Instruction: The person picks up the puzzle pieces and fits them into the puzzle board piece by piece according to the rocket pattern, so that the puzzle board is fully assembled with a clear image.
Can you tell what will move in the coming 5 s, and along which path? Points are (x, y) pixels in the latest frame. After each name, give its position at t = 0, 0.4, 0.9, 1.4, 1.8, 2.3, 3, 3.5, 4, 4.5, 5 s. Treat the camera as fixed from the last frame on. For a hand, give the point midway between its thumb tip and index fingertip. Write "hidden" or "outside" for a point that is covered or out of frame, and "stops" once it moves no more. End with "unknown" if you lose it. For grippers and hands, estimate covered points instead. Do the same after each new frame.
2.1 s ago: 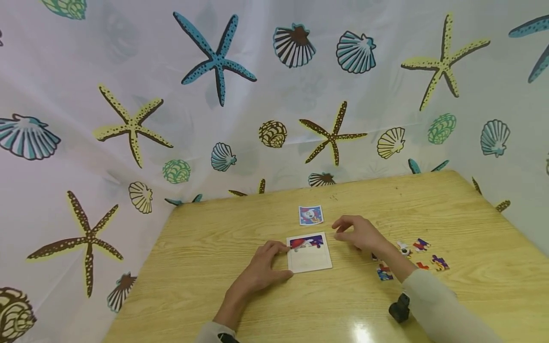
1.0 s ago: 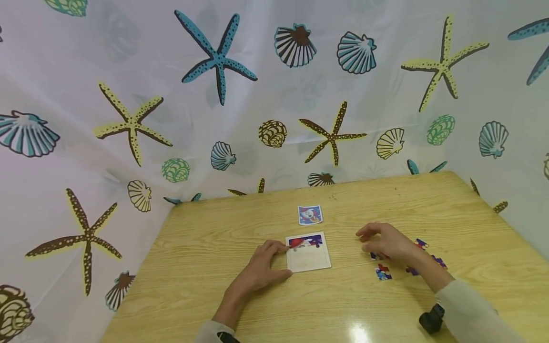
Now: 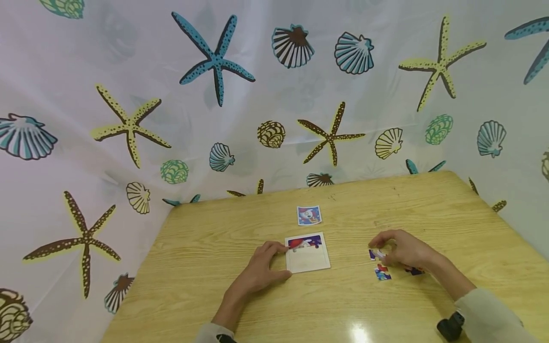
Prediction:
purple and white puzzle piece: (376, 253) (377, 254) (375, 252) (364, 247) (353, 245) (337, 244) (318, 249) (308, 251) (301, 251) (295, 254) (294, 254)
right hand: (350, 246) (351, 248) (348, 244) (338, 238) (330, 238) (316, 237) (300, 242) (291, 242) (284, 243) (279, 247) (280, 245)

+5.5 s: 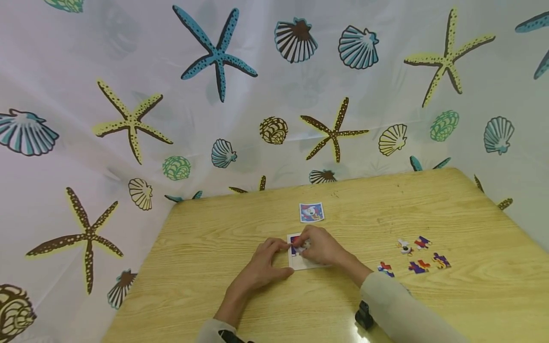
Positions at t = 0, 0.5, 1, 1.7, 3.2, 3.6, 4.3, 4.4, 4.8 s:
right hand: (282, 243) (281, 243) (284, 238) (295, 231) (340, 230) (358, 229) (377, 231) stops

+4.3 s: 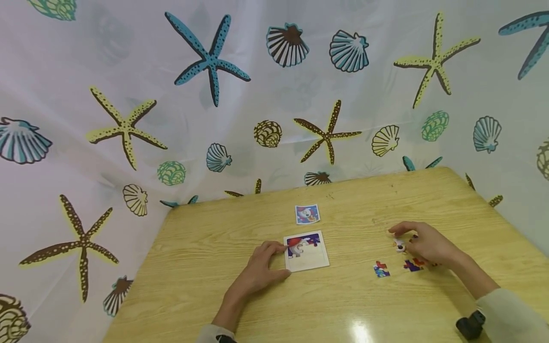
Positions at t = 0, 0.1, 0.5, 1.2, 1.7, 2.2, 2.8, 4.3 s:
white puzzle piece with black spot: (400, 245) (400, 245) (400, 245) (398, 244) (392, 241) (377, 240) (354, 243) (311, 247)
right hand: (372, 231) (374, 232) (372, 234) (370, 235) (365, 232) (351, 232) (331, 234) (293, 239)

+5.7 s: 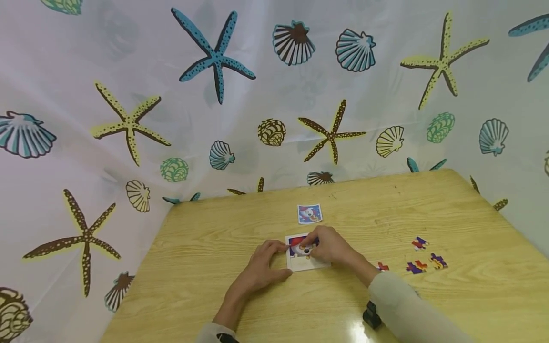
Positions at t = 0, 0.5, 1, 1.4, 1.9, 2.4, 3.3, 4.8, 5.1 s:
right hand: (290, 243) (290, 243) (289, 243) (292, 241) (292, 242) (303, 235) (332, 232) (390, 230) (391, 231)

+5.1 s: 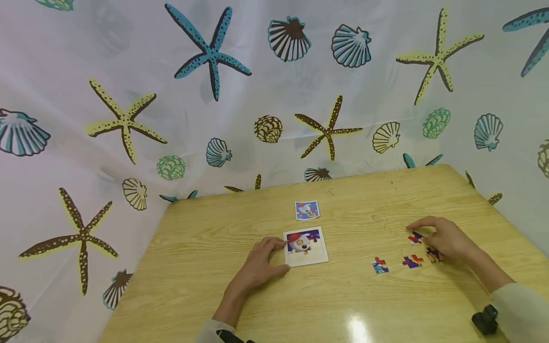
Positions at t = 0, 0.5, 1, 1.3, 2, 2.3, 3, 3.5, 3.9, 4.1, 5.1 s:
red and purple puzzle piece with white tab: (414, 237) (413, 236) (408, 234) (404, 233) (386, 230) (372, 231) (347, 230) (331, 234) (320, 241) (316, 242) (314, 243)
right hand: (387, 226) (385, 227) (379, 229) (375, 227) (360, 225) (348, 225) (325, 225) (311, 228) (303, 234) (300, 235) (297, 236)

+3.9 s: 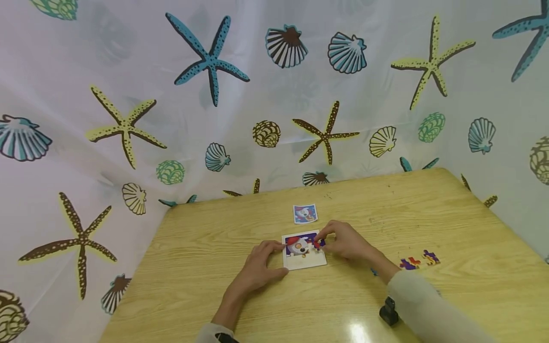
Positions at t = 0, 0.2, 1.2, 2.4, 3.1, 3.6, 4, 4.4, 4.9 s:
right hand: (301, 237) (298, 238) (296, 239) (294, 241) (317, 224) (333, 229) (340, 233) (345, 238) (349, 255)

